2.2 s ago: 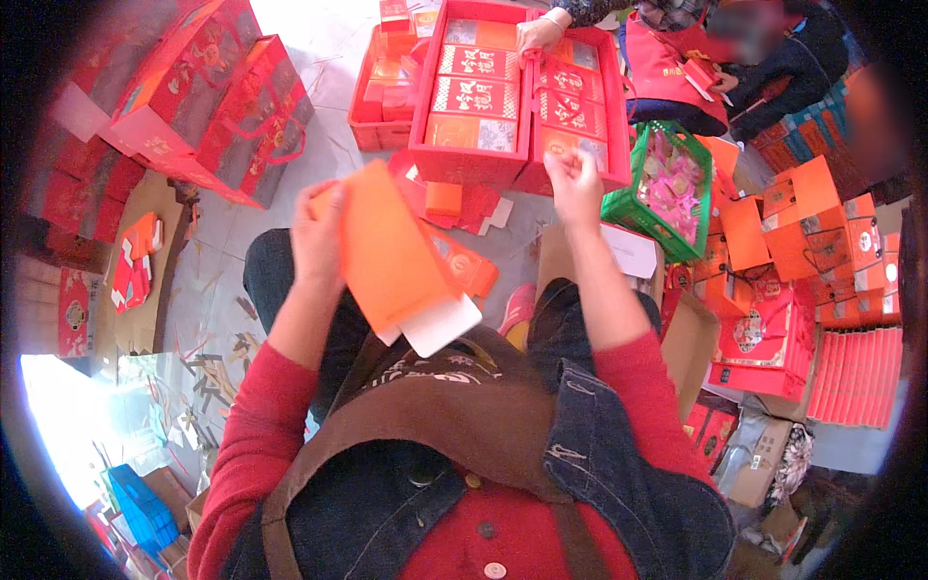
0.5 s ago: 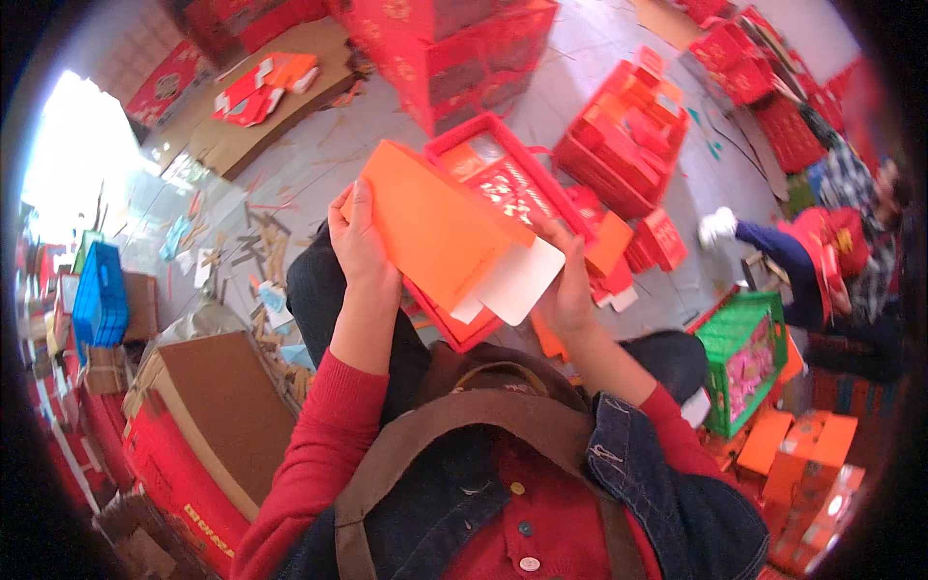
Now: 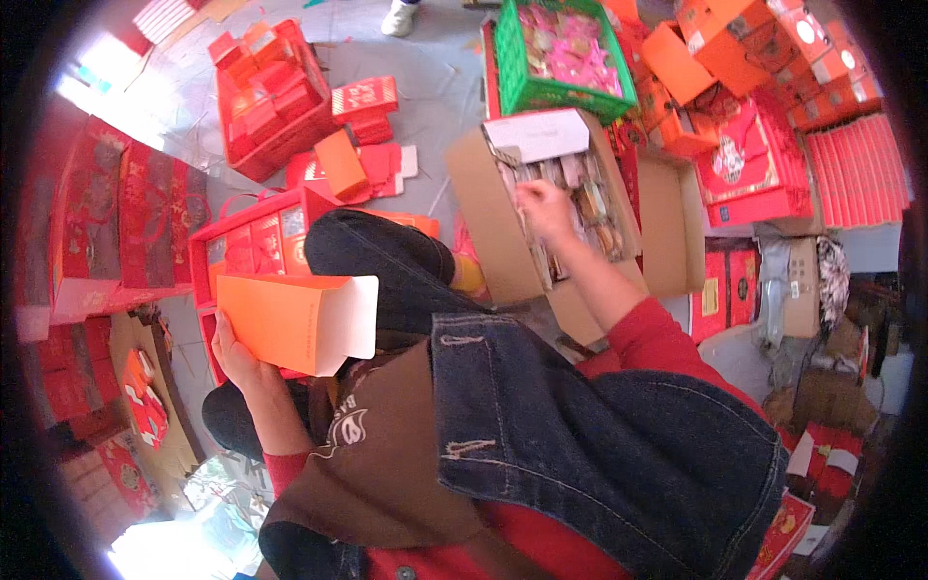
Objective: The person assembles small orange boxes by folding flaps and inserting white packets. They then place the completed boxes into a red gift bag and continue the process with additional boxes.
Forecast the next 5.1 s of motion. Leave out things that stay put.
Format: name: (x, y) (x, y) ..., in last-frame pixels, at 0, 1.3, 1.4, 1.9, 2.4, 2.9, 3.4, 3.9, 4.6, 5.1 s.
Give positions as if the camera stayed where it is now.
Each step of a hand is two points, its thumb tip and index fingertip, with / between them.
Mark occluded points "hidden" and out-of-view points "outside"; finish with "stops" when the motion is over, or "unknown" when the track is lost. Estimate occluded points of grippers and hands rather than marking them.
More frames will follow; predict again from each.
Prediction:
small orange box: (283, 322) (300, 286) (290, 291) (290, 310) (316, 297) (323, 308) (324, 276) (358, 315) (381, 314) (365, 322)
wrapped mooncake packet: hidden (405, 235) (379, 269) (373, 305) (361, 290) hidden hidden hidden hidden hidden
left hand: (219, 309)/(230, 300) (240, 312)/(246, 322) (236, 319)/(243, 328) (236, 334)/(242, 337) (260, 324)/(269, 329) (284, 323)/(293, 328) (300, 320)/(298, 306) (348, 336)/(305, 298) (369, 307)/(303, 267) (338, 312)/(313, 285)
right hand: (515, 191)/(515, 188) (426, 255)/(418, 231) (401, 280)/(395, 265) (397, 296)/(401, 299) (389, 281)/(362, 269) (381, 318)/(352, 303) (325, 332)/(316, 286) (366, 311)/(368, 229) (376, 315)/(359, 229) (359, 270)/(341, 247)

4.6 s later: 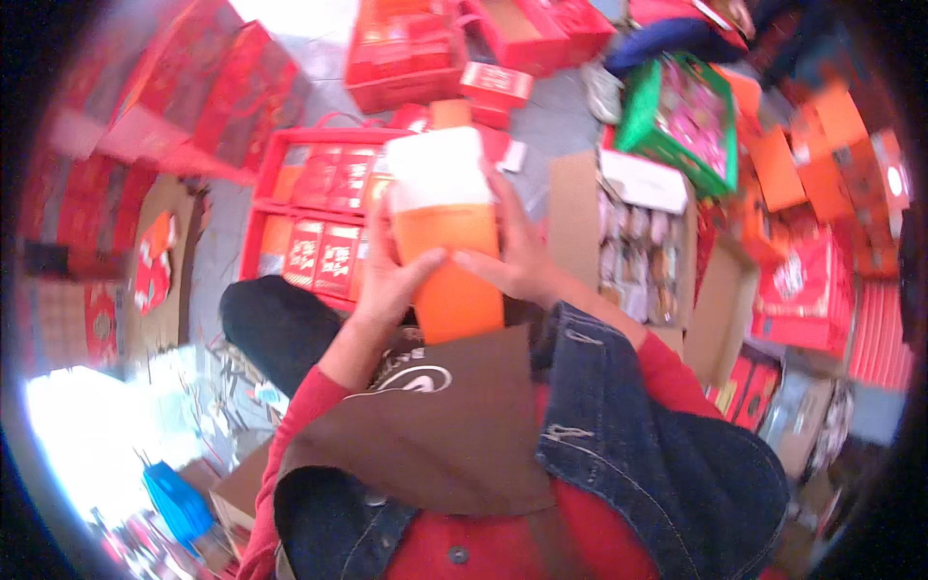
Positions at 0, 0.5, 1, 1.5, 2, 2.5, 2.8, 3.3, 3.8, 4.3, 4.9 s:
small orange box: (450, 261) (431, 263) (438, 256) (432, 259) (428, 269) (428, 276) (426, 276) (428, 273) (431, 273) (430, 276) (395, 226)
left hand: (439, 251)/(385, 189) (409, 241)/(392, 206) (401, 209)/(383, 190) (403, 222)/(381, 180) (405, 229)/(388, 189) (405, 228)/(396, 201) (404, 229)/(394, 198) (397, 235)/(387, 209) (400, 232)/(388, 207) (407, 234)/(398, 219) (323, 216)/(348, 205)
right hand: (447, 258)/(461, 171) (446, 209)/(434, 182) (451, 124)/(423, 151) (423, 199)/(403, 177) (420, 207)/(398, 187) (422, 208)/(403, 198) (422, 208)/(410, 199) (460, 204)/(441, 183) (455, 196)/(440, 186) (462, 213)/(446, 206) (380, 228)/(343, 205)

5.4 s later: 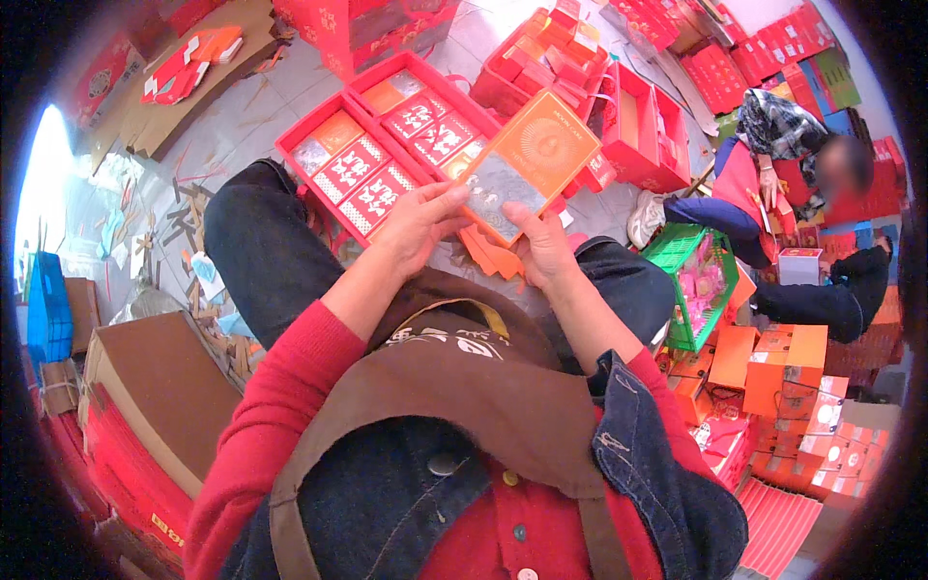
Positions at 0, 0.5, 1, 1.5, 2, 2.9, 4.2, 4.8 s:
small orange box: (528, 165) (470, 197) (322, 137) (316, 136) (321, 134) (333, 119) stops
small red box with lettering: (599, 170) (599, 170) (599, 170) (599, 170) (599, 170) (599, 170) (437, 147) (355, 155)
left hand: (459, 190)/(466, 188) (430, 173)/(430, 151) (303, 154)/(294, 155) (281, 151)/(275, 158) (281, 149)/(284, 167) (325, 149)/(303, 127) (326, 167)/(297, 145) (360, 212)/(326, 198)
right hand: (508, 205)/(501, 183) (513, 245)/(485, 219) (519, 143)/(510, 143) (531, 162)/(521, 160) (520, 177)/(513, 171) (490, 204)/(488, 197) (461, 168)/(448, 115) (372, 170)/(343, 149)

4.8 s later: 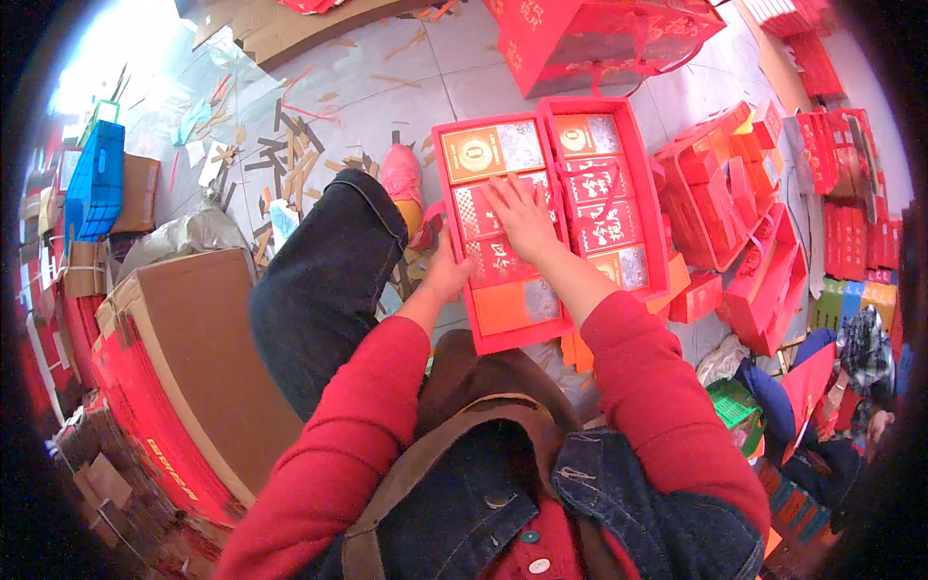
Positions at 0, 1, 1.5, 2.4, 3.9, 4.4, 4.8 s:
small red box with lettering: (699, 294) (690, 294) (539, 323) (517, 249) stops
small orange box: (674, 280) (674, 280) (674, 280) (674, 280) (590, 344) (502, 358) (523, 289)
left hand: (476, 256)/(446, 217) (433, 228)/(408, 203) (464, 229)/(442, 213) (489, 246)/(456, 211) (596, 314)/(589, 284) (525, 339)/(524, 331) (483, 290)/(472, 282)
right hand: (511, 223)/(489, 185) (679, 292)/(689, 305) (566, 325)/(570, 270) (544, 291)/(551, 255) (633, 376)/(608, 331) (561, 336)/(550, 334) (568, 289)/(570, 293)

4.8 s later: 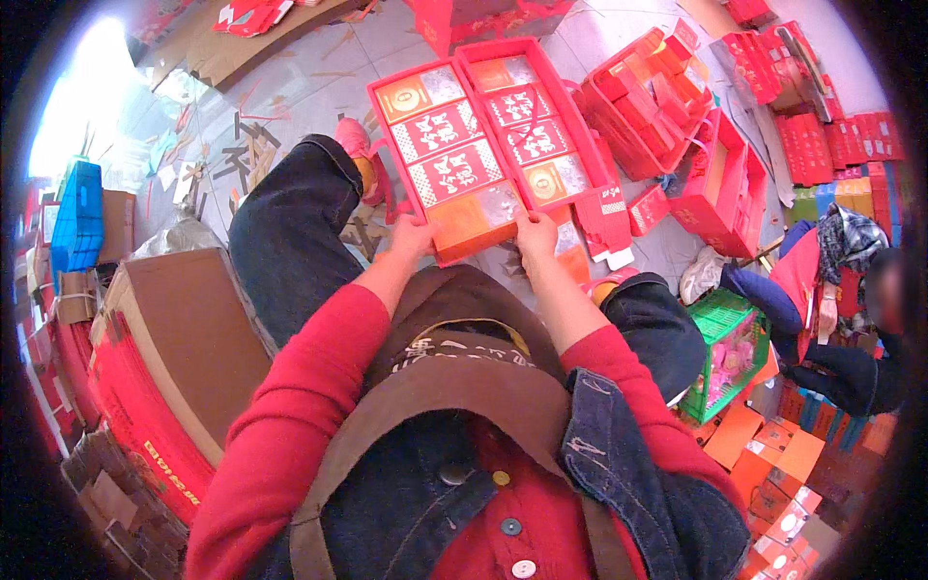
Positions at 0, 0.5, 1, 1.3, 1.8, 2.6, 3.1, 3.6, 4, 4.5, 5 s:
small orange box: (419, 91) (419, 91) (419, 91) (419, 91) (414, 91) outside (96, 246) hidden hidden hidden hidden
red gift bag: (447, 157) (447, 157) (443, 160) (446, 160) (444, 159) (387, 27) outside outside hidden outside hidden
small red box with lettering: (436, 130) (436, 130) (436, 130) (436, 130) (433, 131) (339, 3) outside hidden hidden hidden hidden
small red box with lettering: (455, 173) (455, 173) (455, 173) (455, 173) (449, 170) (454, 63) hidden hidden hidden hidden hidden
small orange box: (474, 217) (474, 222) (472, 225) (472, 225) (473, 224) (557, 140) hidden hidden hidden hidden hidden
small red box with lettering: hidden hidden hidden hidden hidden hidden hidden hidden hidden (680, 116) (662, 135)
left hand: (436, 223)/(426, 222) (447, 247)/(434, 229) (411, 190)/(398, 187) (400, 193)/(388, 196) (373, 109)/(367, 95) (153, 46)/(193, 31) (265, 192)/(340, 142) outside outside outside (570, 41)/(562, 36)
right hand: (517, 209)/(522, 216) (506, 237)/(515, 217) (495, 228)/(498, 229) (494, 229)/(487, 220) (491, 254)/(484, 248) (571, 174)/(560, 154) unknown

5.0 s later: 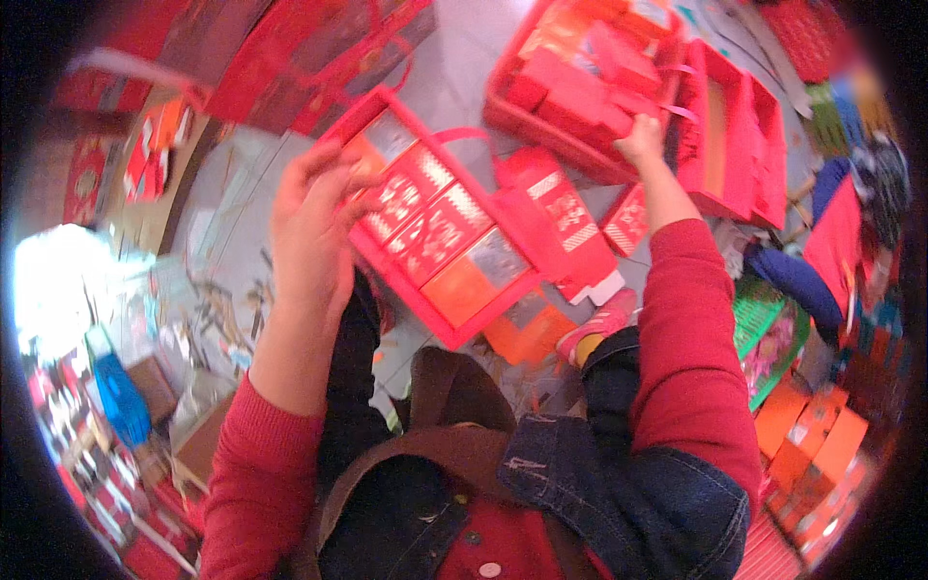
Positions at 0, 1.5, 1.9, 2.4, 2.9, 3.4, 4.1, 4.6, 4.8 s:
red gift bag: (428, 217) (406, 240) (381, 232) (384, 229) (396, 211) (410, 205) (393, 212) (376, 227) (388, 214)
small red box with lettering: (624, 116) (363, 250) (391, 189) (382, 183) stops
small red box with lettering: (626, 220) (626, 220) (626, 220) (626, 220) (626, 220) (632, 221) (432, 258) (474, 220) (467, 216)
left hand: (348, 172)/(345, 150) (351, 220)/(345, 198) (306, 231)/(310, 215) (302, 224)/(301, 207) (299, 225)/(293, 218) (303, 218)/(298, 212) (329, 208)/(333, 196) (327, 228)/(336, 214) (338, 225)/(346, 209)
right hand: (616, 144)/(634, 123) (417, 227)/(383, 214) (375, 229)/(345, 215) (406, 204)/(337, 175) (401, 215)/(369, 170) (623, 204)/(646, 202) (445, 242)/(451, 242) (462, 180)/(496, 193) (446, 173)/(496, 181)

